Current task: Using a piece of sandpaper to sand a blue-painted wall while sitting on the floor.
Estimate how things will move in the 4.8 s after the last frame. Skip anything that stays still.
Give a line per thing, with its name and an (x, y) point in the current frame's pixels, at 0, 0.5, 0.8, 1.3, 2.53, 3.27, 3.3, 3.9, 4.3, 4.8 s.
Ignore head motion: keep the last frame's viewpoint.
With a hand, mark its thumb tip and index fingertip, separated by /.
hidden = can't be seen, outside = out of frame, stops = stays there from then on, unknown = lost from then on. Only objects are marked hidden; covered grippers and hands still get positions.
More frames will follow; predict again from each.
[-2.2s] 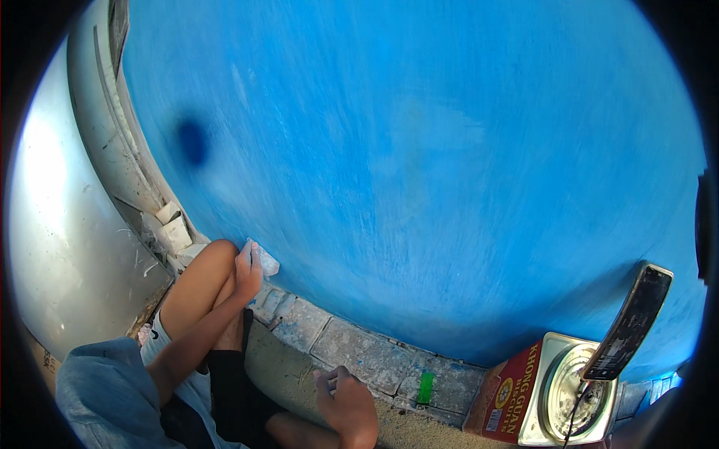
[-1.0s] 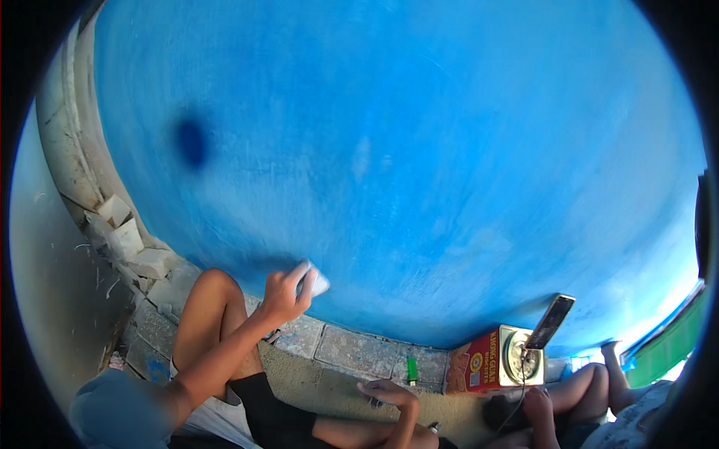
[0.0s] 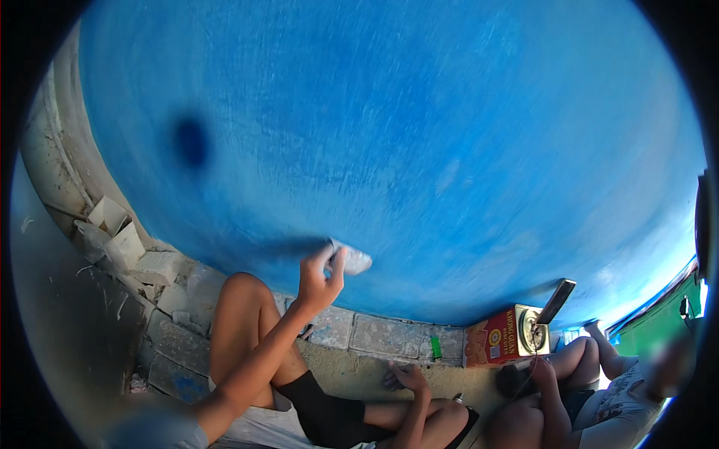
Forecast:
folded piece of sandpaper: (351, 258) (349, 259) (357, 276) (356, 269) (328, 281) (335, 284) (336, 284) (353, 287) (355, 282) (356, 294)
left hand: (343, 257)/(342, 262) (345, 265)/(345, 266) (357, 274)/(355, 274) (353, 268)/(352, 268) (327, 277)/(319, 277) (332, 279)/(327, 280) (334, 280)/(329, 280) (351, 284)/(350, 283) (353, 280)/(351, 282) (358, 287)/(356, 287)
right hand: (390, 360)/(388, 378) (393, 361)/(391, 378) (394, 360)/(393, 378) (391, 361)/(390, 378) (389, 359)/(383, 362) (389, 361)/(385, 364) (389, 361)/(386, 366) (397, 360)/(394, 377) (399, 358)/(396, 377) (439, 365)/(443, 362)

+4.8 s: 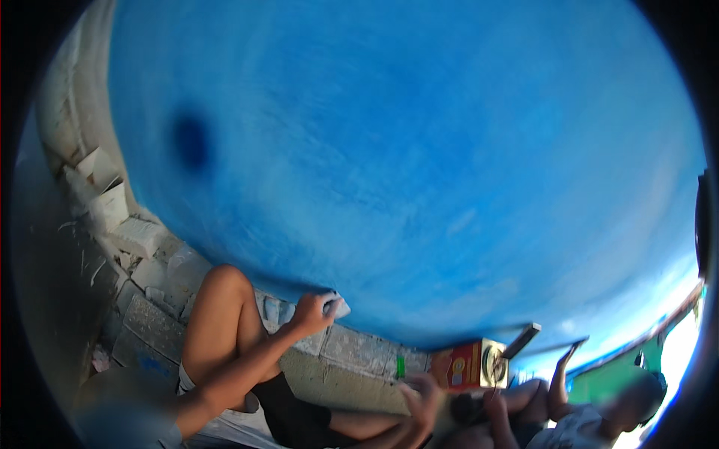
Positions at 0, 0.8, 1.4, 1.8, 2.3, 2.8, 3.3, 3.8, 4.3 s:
folded piece of sandpaper: (337, 305) (340, 301) (351, 289) (359, 290) (361, 287) (362, 294) (385, 308) (358, 289) (355, 295)
left hand: (341, 299)/(339, 299) (345, 295)/(343, 296) (351, 290)/(349, 289) (359, 293)/(355, 292) (360, 288)/(357, 288) (367, 293)/(364, 292) (388, 313)/(386, 307) (360, 282)/(356, 284) (361, 288)/(354, 287)
right hand: (408, 383)/(410, 382) (497, 387)/(503, 385) (356, 376)/(356, 380) (352, 375)/(350, 380) (354, 375)/(351, 379) (354, 374)/(351, 378) (353, 372)/(350, 377) (350, 370)/(345, 376) (358, 370)/(358, 371)

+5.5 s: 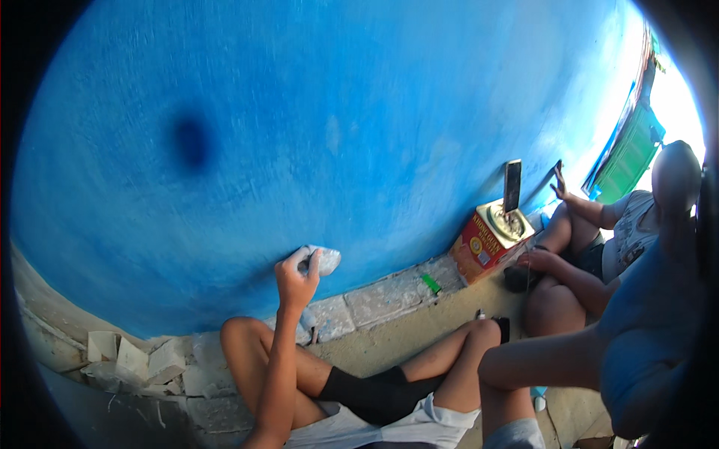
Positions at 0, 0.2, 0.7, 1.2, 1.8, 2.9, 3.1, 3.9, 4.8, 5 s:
folded piece of sandpaper: (322, 260) (322, 260) (323, 260) (322, 259) (303, 254) (322, 283) (307, 254) (339, 261) (343, 250) (345, 220)
left hand: (318, 249)/(315, 255) (318, 250)/(314, 255) (317, 251)/(312, 257) (317, 250)/(313, 256) (301, 252)/(302, 255) (317, 267)/(317, 271) (301, 251)/(302, 255) (336, 257)/(333, 259) (339, 243)/(335, 245) (340, 219)/(335, 223)
right hand: (625, 249)/(645, 227) (656, 230)/(673, 213) (641, 220)/(663, 197) (593, 270)/(643, 166) (404, 307)/(408, 304) (388, 323)/(398, 327) (388, 325)/(397, 327) (391, 323)/(399, 326) (382, 325)/(391, 326) (378, 325)/(388, 326)

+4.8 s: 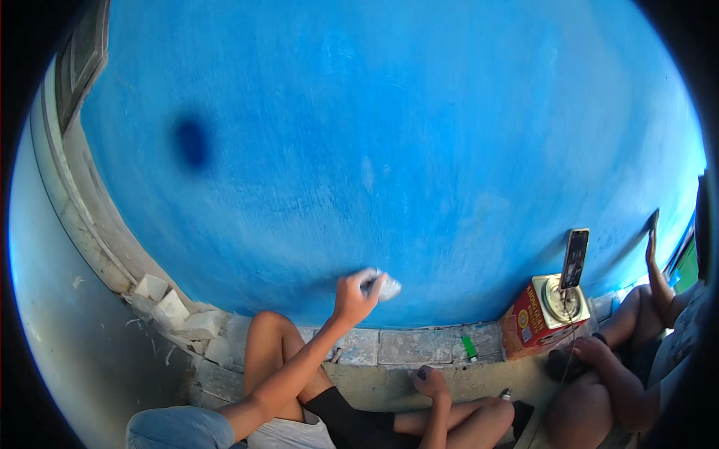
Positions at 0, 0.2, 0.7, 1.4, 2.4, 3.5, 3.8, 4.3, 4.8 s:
folded piece of sandpaper: (384, 286) (391, 258) (394, 253) (382, 277) (312, 241) (281, 257) (290, 274) (275, 265) (280, 250)
left hand: (382, 278)/(379, 280) (385, 256)/(382, 259) (389, 250)/(384, 254) (382, 263)/(377, 270) (303, 236)/(304, 243) (274, 249)/(275, 254) (284, 259)/(284, 264) (269, 255)/(272, 262) (277, 246)/(277, 250)
right hand: (408, 372)/(418, 376) (405, 371)/(416, 375) (399, 370)/(409, 374) (406, 370)/(413, 374) (424, 371)/(430, 374) (425, 365)/(430, 369) (426, 367)/(431, 371) (429, 367)/(434, 371) (433, 368)/(437, 372)

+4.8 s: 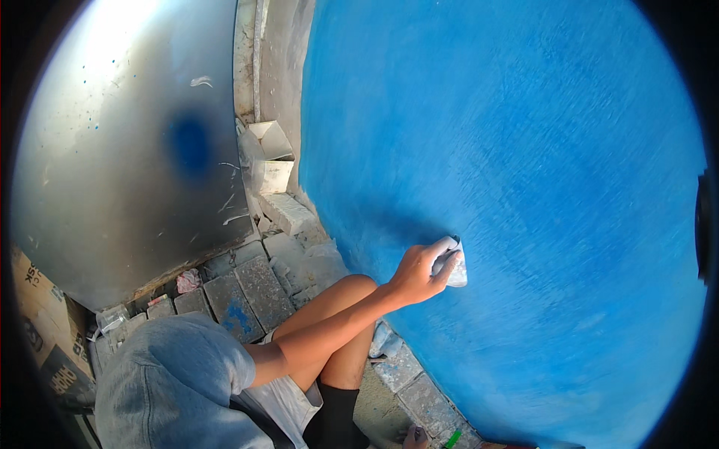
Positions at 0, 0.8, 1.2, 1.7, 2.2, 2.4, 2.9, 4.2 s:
folded piece of sandpaper: (454, 265) (449, 273) (442, 270) (440, 265) (442, 272) (446, 267) (427, 231) (430, 264)
left hand: (456, 260)/(451, 261) (451, 265)/(448, 270) (445, 261)/(444, 263) (442, 254)/(439, 259) (443, 258)/(442, 266) (445, 246)/(444, 255) (427, 216)/(427, 223) (429, 239)/(429, 247)

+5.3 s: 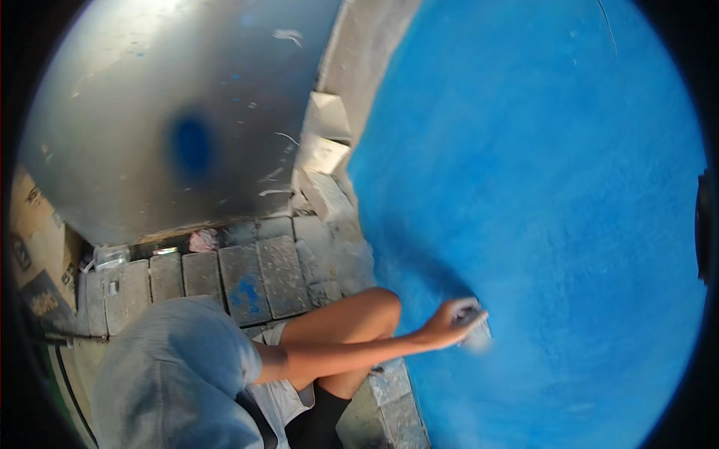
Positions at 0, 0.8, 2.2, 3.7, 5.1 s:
folded piece of sandpaper: (475, 330) (477, 328) (466, 319) (457, 330) (464, 305)
left hand: (486, 313)/(480, 319) (483, 313)/(475, 318) (481, 305)/(473, 307) (469, 315)/(458, 322) (464, 292)/(458, 301)

